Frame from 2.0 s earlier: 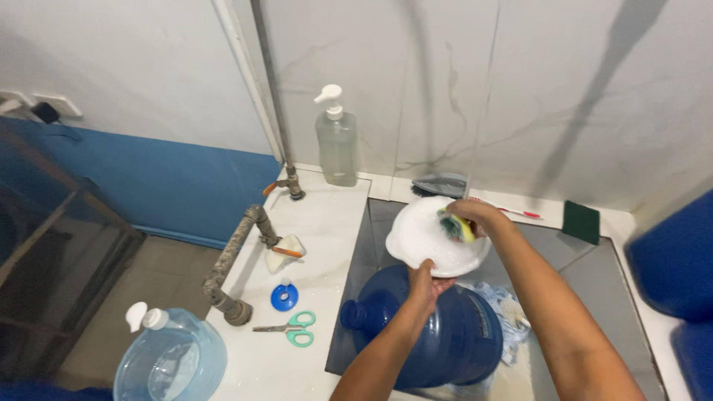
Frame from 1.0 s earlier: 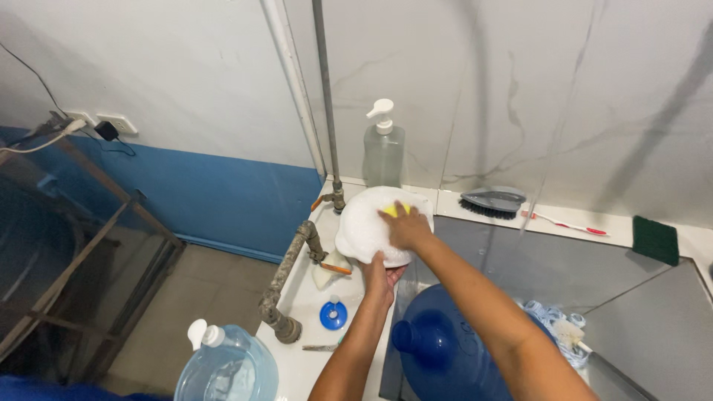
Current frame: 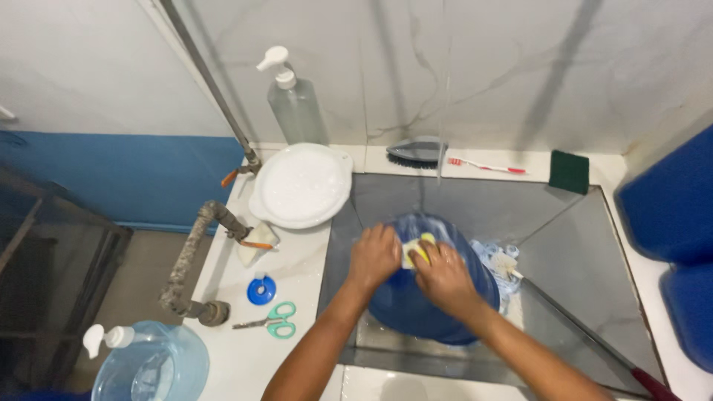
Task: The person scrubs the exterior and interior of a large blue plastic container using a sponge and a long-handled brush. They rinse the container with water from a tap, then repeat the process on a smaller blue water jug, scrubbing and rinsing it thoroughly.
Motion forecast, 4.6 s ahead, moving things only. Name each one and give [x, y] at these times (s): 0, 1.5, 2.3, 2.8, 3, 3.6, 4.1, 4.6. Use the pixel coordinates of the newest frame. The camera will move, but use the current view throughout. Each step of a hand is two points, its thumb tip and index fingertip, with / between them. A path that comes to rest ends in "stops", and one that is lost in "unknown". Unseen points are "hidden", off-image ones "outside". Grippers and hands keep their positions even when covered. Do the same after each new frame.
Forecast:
yellow and green sponge: [418, 251] [432, 233] [425, 231] [431, 237] [465, 301] [423, 242] [433, 231] [397, 240]
large round blue water jug: [429, 284] [432, 289] [421, 284] [424, 282] [411, 284] [415, 287] [432, 285] [425, 295]
left hand: [395, 235]/[389, 234] [388, 262]/[380, 247] [376, 254]/[364, 245] [380, 254]/[377, 242] [347, 240]/[348, 244] [365, 256]/[351, 248] [391, 263]/[379, 244] [381, 256]/[374, 255]
right hand: [421, 271]/[415, 256] [454, 236]/[450, 228] [448, 233]/[434, 232] [453, 236]/[443, 231] [460, 271]/[464, 268] [444, 250]/[434, 241] [459, 231]/[445, 231] [412, 258]/[410, 241]

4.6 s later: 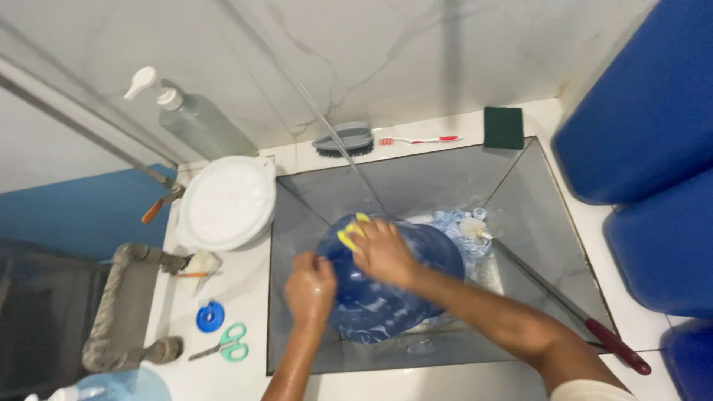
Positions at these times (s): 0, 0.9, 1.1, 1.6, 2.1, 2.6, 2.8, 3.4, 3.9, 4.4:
yellow and green sponge: [353, 232] [367, 195] [263, 187] [253, 192] [352, 157] [305, 168] [287, 172] [232, 186] stops
large round blue water jug: [384, 284] [380, 287] [368, 286] [352, 278] [402, 246] [407, 242] [410, 247] [409, 240] [398, 249] [407, 258]
left hand: [322, 259]/[318, 259] [309, 250]/[313, 247] [310, 248]/[316, 240] [307, 230]/[319, 219] [367, 164]/[380, 157] [369, 160]/[383, 157] [370, 158]/[384, 158] [375, 163]/[380, 155] [328, 195]/[324, 193] [366, 206]/[377, 190]
right hand: [362, 251]/[358, 234] [351, 186]/[350, 178] [270, 200]/[259, 182] [266, 200]/[251, 186] [367, 142]/[355, 150] [361, 155]/[361, 153] [314, 168]/[307, 158] [367, 145]/[363, 152] [373, 155]/[373, 161] [347, 145]/[345, 148]

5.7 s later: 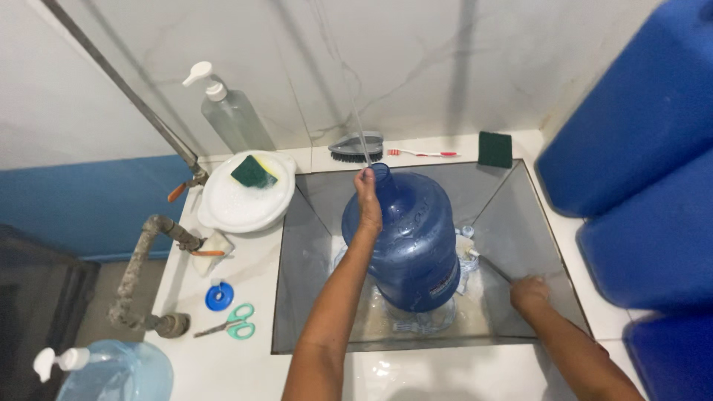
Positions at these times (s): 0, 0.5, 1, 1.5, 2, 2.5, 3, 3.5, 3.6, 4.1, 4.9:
large round blue water jug: [407, 239] [390, 261] [369, 271] [356, 262] [356, 262] [356, 262] [366, 269] [380, 257] stops
long metal brush with red handle: [524, 288] [593, 276] [565, 225] [518, 242] [482, 215] [469, 235] [421, 232] [482, 275] [484, 288] [486, 279] [483, 278]
left hand: [371, 175]/[367, 172] [393, 171]/[365, 163] [394, 232]/[375, 207] [415, 201]/[417, 200] [407, 193]/[407, 212] [401, 205]/[402, 220] [400, 259]/[379, 222] [450, 286]/[457, 255] [456, 293]/[465, 265] [463, 290]/[468, 264] [464, 291]/[468, 267]
right hand: [517, 292]/[519, 291] [601, 290]/[598, 275] [662, 288]/[642, 260] [606, 271]/[574, 234] [544, 238]/[512, 216] [542, 179]/[500, 167] [429, 239]/[415, 237] [492, 284]/[500, 275] [485, 294]/[493, 288] [491, 288]/[501, 287] [488, 288]/[498, 285]

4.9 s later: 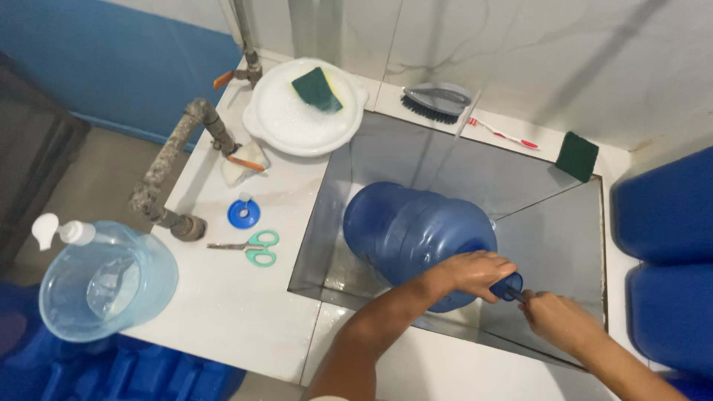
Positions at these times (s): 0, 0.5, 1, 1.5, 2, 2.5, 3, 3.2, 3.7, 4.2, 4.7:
large round blue water jug: [420, 239] [413, 233] [421, 235] [416, 236] [413, 231] [415, 231] [418, 229] [414, 233] [410, 238] [403, 235] [401, 236]
long metal brush with red handle: [517, 294] [513, 287] [517, 288] [517, 279] [506, 315] [523, 327] [547, 323] [578, 279] [527, 277] [531, 297] [542, 304]
left hand: [492, 300]/[505, 278] [490, 293]/[504, 269] [490, 296]/[504, 274] [497, 299]/[508, 272] [490, 309]/[505, 282] [491, 311]/[512, 285] [498, 295]/[515, 272] [501, 270]/[513, 250] [507, 280]/[517, 254] [492, 290]/[503, 265] [486, 276]/[502, 248]
right hand: [521, 307]/[529, 306] [518, 302]/[523, 295] [516, 301]/[521, 302] [532, 294]/[532, 283] [506, 304]/[518, 327] [545, 343]/[566, 371] [618, 364]/[618, 375] [655, 321]/[670, 312] [546, 291]/[568, 306] [581, 326]/[611, 352] [603, 332]/[624, 357]

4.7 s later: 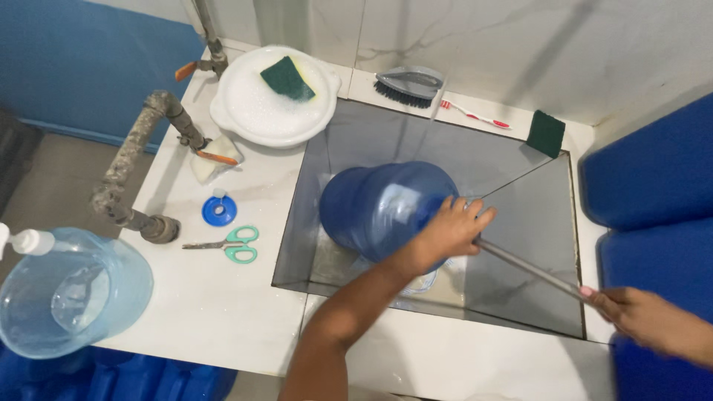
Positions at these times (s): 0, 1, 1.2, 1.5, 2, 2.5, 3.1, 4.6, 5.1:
large round blue water jug: [390, 214] [436, 237] [453, 284] [553, 398] outside outside outside outside outside
long metal brush with red handle: [529, 268] outside outside outside outside outside outside outside outside
left hand: [475, 246]/[489, 217] [514, 328]/[544, 301] [549, 335]/[574, 292] outside outside outside outside outside outside
right hand: [587, 289]/[607, 311] outside outside outside outside outside outside outside outside

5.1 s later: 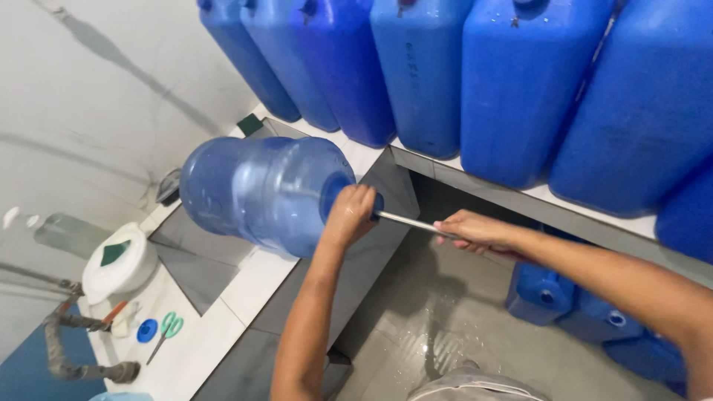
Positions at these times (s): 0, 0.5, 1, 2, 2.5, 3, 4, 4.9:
large round blue water jug: [270, 194] [265, 197] [277, 188] [268, 175] [263, 169] [249, 174] [246, 205] [244, 202]
long metal brush with red handle: [407, 222] [400, 200] [402, 212] [413, 236] [420, 240] [413, 241] [391, 215] [371, 212]
left hand: [372, 219]/[374, 191] [382, 222]/[384, 191] [388, 221]/[393, 195] [367, 219]/[378, 192] [350, 192]/[356, 169] [342, 193]/[347, 172] [363, 224]/[364, 200] [361, 227]/[359, 199]
right hand: [433, 224]/[438, 239] [411, 212]/[418, 201] [416, 224]/[409, 209] [459, 255]/[467, 273] [457, 256]/[465, 279] [448, 253]/[460, 276] [412, 219]/[418, 215] [381, 215]/[390, 220]

